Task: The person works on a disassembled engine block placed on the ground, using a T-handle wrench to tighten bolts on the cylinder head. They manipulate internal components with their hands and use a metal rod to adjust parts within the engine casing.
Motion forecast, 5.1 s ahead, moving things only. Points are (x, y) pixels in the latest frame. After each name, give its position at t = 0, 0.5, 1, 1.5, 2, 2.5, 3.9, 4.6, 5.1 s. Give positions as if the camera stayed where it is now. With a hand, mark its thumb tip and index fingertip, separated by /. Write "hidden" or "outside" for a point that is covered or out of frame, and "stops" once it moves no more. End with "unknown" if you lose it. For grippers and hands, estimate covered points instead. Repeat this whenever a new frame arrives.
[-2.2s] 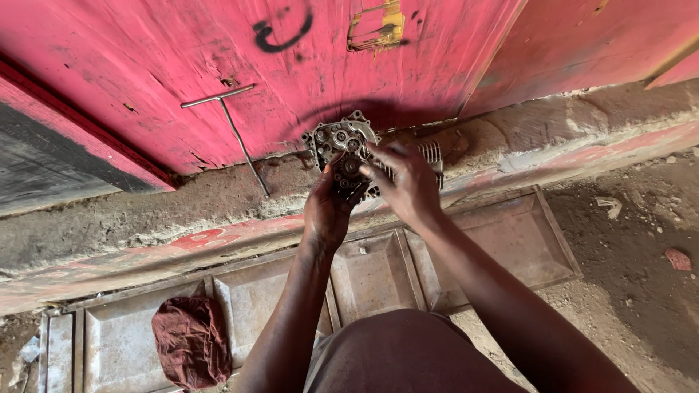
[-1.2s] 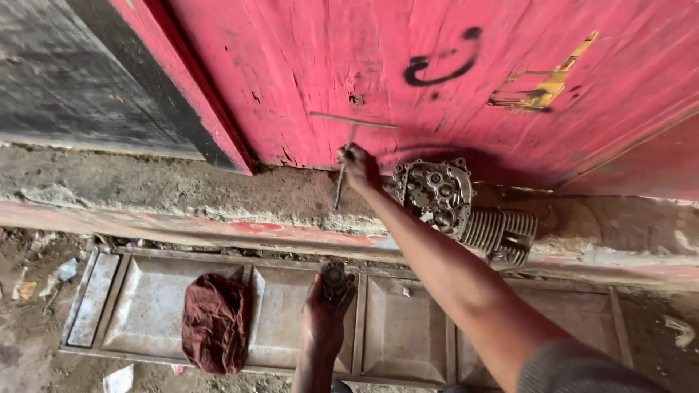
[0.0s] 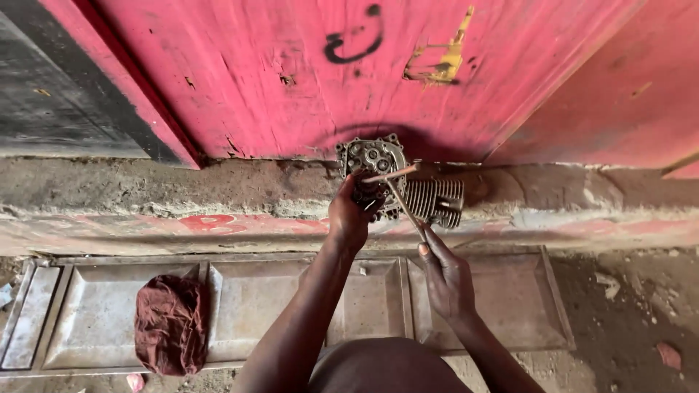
metal T-handle wrench: (406, 211) (422, 212) (427, 209) (422, 215) (424, 159) (397, 162) (390, 180) (412, 172) (407, 172)
small dark round engine part: (366, 190) (366, 187) (369, 188) (367, 196) (374, 191) (374, 192) (342, 151) (355, 165) (374, 197)
left hand: (349, 177)/(359, 171) (352, 177)/(365, 170) (356, 178)/(367, 171) (353, 182)/(364, 178) (363, 178)/(373, 177) (366, 177)/(376, 180) (327, 137)/(342, 134) (342, 154)/(358, 155) (363, 187)/(369, 182)
right hand: (424, 250)/(419, 224) (432, 254)/(434, 229) (437, 254)/(442, 229) (433, 255)/(432, 235) (412, 179)/(407, 181) (377, 176)/(387, 168) (398, 204)/(389, 192) (409, 191)/(399, 183) (380, 180)/(391, 177)

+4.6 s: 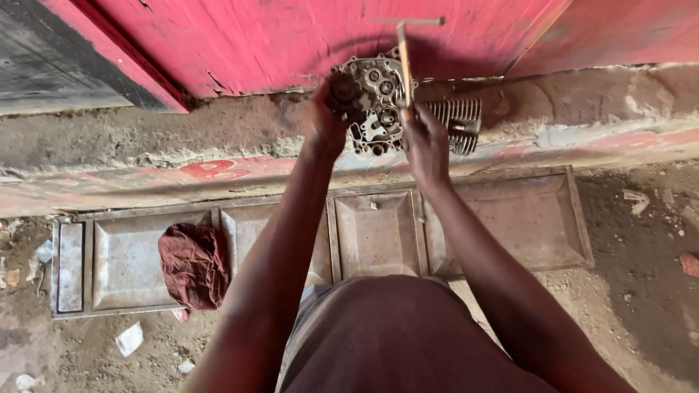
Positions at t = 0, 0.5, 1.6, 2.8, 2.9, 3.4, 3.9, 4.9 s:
metal T-handle wrench: (408, 90) (404, 91) (398, 96) (386, 127) (384, 131) (364, 135) (359, 135) (379, 130)
small dark round engine part: (344, 91) (370, 127) (361, 123) (331, 113) (343, 118) (356, 143) (353, 150) (355, 137)
left hand: (327, 78)/(346, 77) (356, 116)/(364, 110) (351, 108)/(356, 107) (310, 102)/(325, 97) (321, 104)/(338, 101) (340, 120)/(360, 118) (342, 131)/(356, 135) (344, 127)/(350, 122)
right hand: (406, 114)/(396, 107) (375, 105)/(388, 100) (386, 110)/(394, 107) (399, 151)/(387, 151) (391, 145)/(382, 144) (380, 153)/(379, 147) (376, 155)/(377, 153) (374, 155)/(370, 156)

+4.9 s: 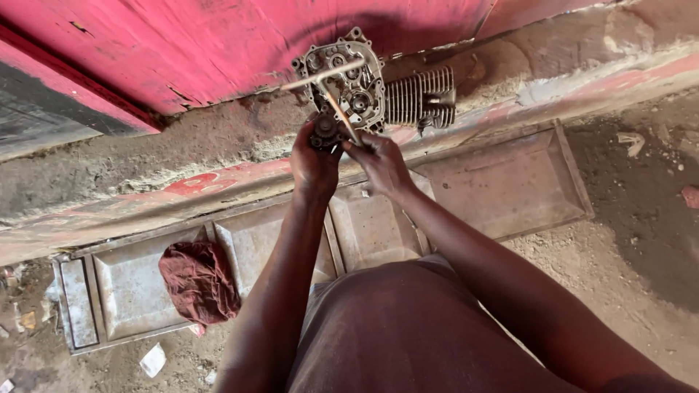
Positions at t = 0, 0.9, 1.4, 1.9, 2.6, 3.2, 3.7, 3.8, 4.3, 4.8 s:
metal T-handle wrench: (345, 121) (346, 116) (343, 118) (339, 127) (347, 123) (358, 113) (352, 118) (357, 117) (370, 110) (363, 103)
small dark round engine part: (325, 131) (331, 131) (330, 131) (326, 133) (329, 131) (342, 133) (333, 126) (334, 127) (339, 131) (332, 130)
left hand: (312, 123)/(318, 116) (328, 125)/(329, 115) (317, 122)/(326, 113) (316, 127)/(322, 122) (313, 121)/(323, 115) (328, 124)/(334, 114) (313, 110)/(322, 108) (318, 111)/(325, 108) (324, 120)/(331, 119) (303, 119)/(333, 111)
right hand: (345, 148)/(342, 150) (343, 140)/(342, 142) (340, 142)/(339, 146) (340, 155)/(343, 164) (351, 152)/(351, 162) (353, 138)/(351, 135) (353, 152)/(351, 152) (357, 144)/(356, 140) (365, 143)/(360, 141) (368, 132)/(360, 125)

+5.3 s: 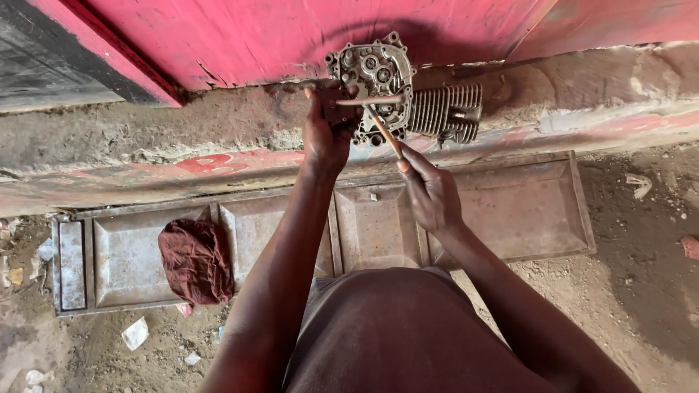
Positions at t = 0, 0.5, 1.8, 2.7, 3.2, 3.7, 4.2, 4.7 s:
metal T-handle wrench: (388, 135) (383, 136) (365, 115) (371, 114) (369, 121) stops
small dark round engine part: (337, 106) (339, 106) (356, 122) (359, 119) (358, 126) (358, 134) (359, 140) (363, 142)
left hand: (307, 89)/(338, 82) (310, 86)/(340, 83) (340, 111)/(355, 106) (339, 106)/(363, 109) (346, 103)/(362, 105) (348, 113)/(357, 121) (358, 130)/(362, 128) (363, 137)/(365, 127)
right hand: (405, 168)/(396, 148) (400, 167)/(390, 151) (361, 140)/(362, 134) (369, 135)/(369, 111) (371, 146)/(372, 119) (372, 147)/(373, 118) (367, 145)/(366, 120) (369, 145)/(367, 122)

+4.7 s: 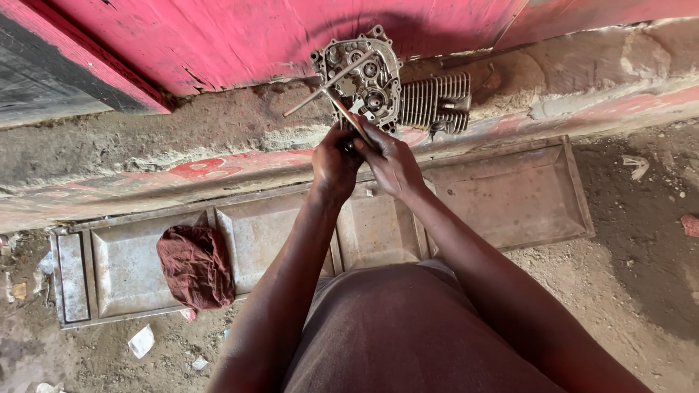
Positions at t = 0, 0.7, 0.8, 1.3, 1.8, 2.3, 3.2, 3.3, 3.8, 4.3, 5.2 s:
metal T-handle wrench: (353, 120) (350, 122) (352, 118) (349, 126) (351, 132) (363, 123) (368, 123) (369, 123) (367, 125) (392, 139) (394, 157)
left hand: (349, 134)/(351, 124) (347, 125)/(349, 117) (351, 120)/(355, 112) (339, 128)/(345, 116) (344, 127)/(350, 123) (348, 132)/(352, 131) (345, 132)/(352, 126) (345, 132)/(353, 126) (344, 136)/(350, 134) (316, 122)/(338, 113) (316, 114)/(342, 109)
right hand: (353, 141)/(351, 118) (354, 147)/(351, 123) (351, 136)/(348, 112) (353, 152)/(349, 127) (352, 155)/(347, 130) (365, 147)/(364, 120) (371, 149)/(371, 127) (367, 148)/(369, 125) (366, 150)/(368, 125) (409, 168)/(404, 141) (411, 185)/(405, 160)

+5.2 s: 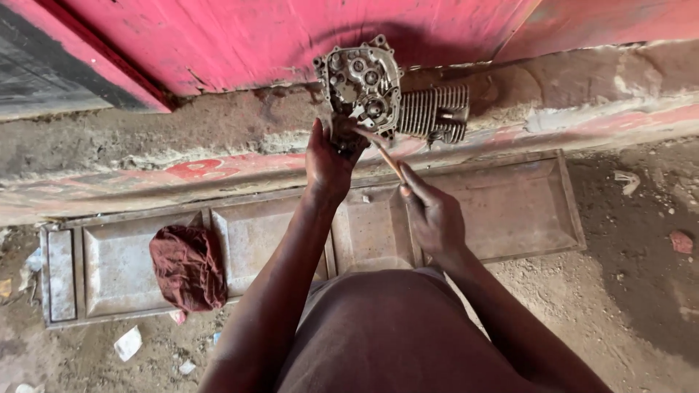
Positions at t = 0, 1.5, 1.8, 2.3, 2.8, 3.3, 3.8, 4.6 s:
metal T-handle wrench: (392, 165) (395, 148) (384, 96) (353, 132) (367, 138) (367, 137) (376, 133) (371, 133)
left hand: (316, 120)/(342, 115) (314, 122)/(340, 118) (330, 124)/(343, 121) (326, 123)/(326, 125) (326, 127)/(329, 124) (331, 118)/(332, 125) (335, 126)/(327, 119) (348, 101)/(352, 120)
right hand: (408, 192)/(402, 168) (406, 171)/(399, 149) (374, 114)/(373, 110) (337, 128)/(344, 125) (341, 138)/(357, 125) (342, 142)/(354, 129) (350, 136)/(365, 122) (346, 129)/(353, 120)

